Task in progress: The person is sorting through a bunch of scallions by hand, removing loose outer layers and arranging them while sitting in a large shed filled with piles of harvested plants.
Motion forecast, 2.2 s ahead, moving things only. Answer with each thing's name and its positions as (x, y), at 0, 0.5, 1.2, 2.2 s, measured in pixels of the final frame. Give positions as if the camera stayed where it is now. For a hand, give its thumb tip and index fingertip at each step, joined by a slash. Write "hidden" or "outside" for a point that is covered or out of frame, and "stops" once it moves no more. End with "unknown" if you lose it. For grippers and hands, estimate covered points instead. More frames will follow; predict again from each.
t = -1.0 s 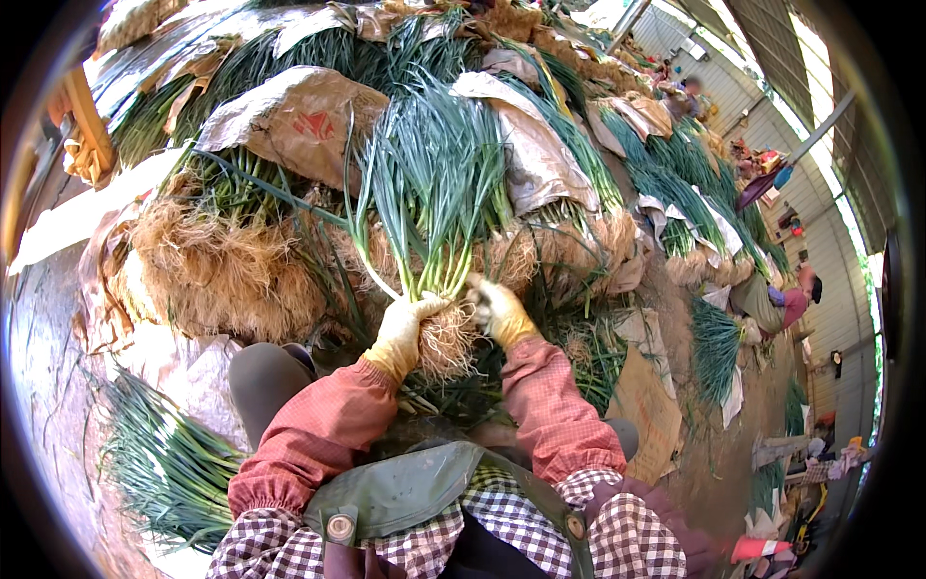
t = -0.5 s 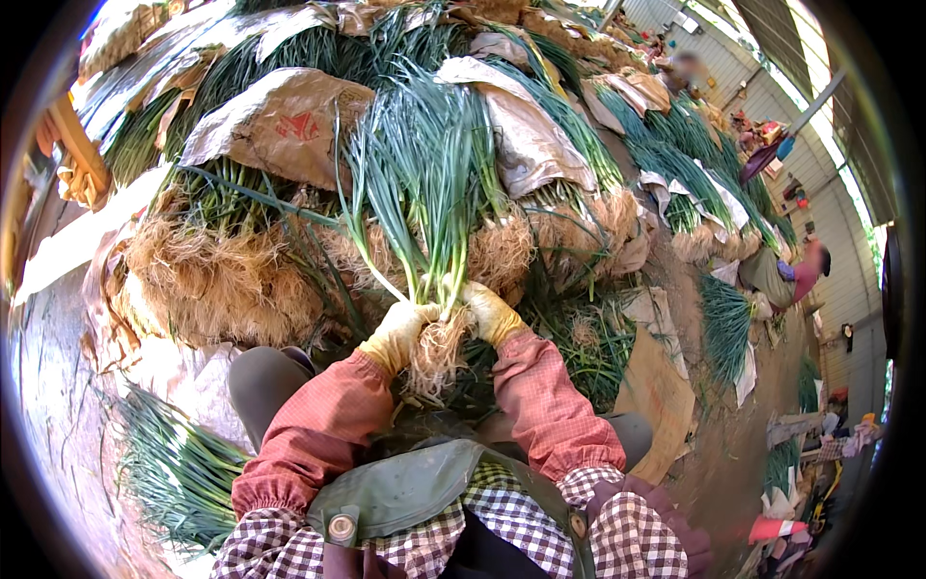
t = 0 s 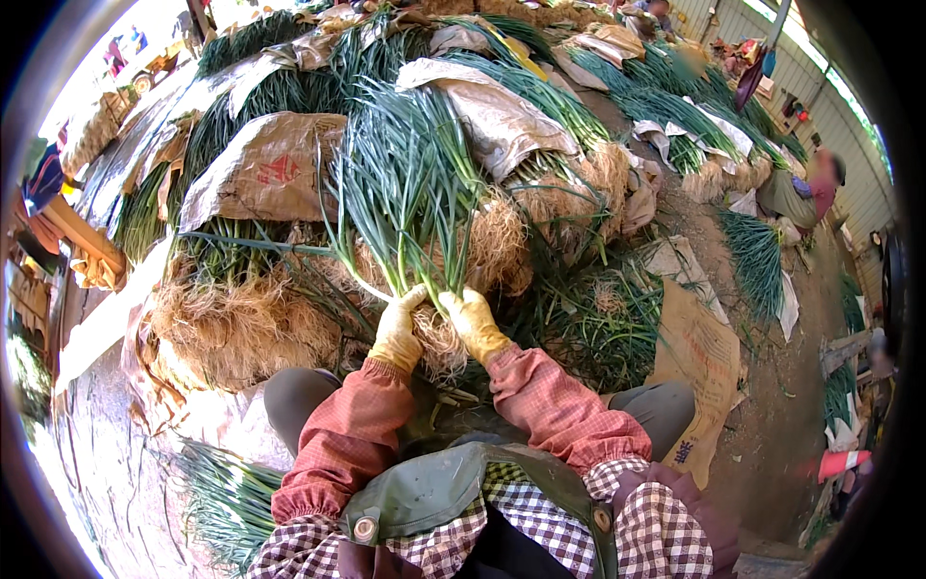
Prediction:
bunch of scallions with roots: (408, 232) (413, 233) (392, 243) (399, 233)
left hand: (424, 287)/(431, 285) (434, 295)/(442, 291) (412, 306)/(430, 305) (436, 322)/(429, 321)
right hand: (442, 290)/(440, 292) (444, 275)/(438, 277) (427, 272)/(417, 287) (416, 272)/(418, 280)

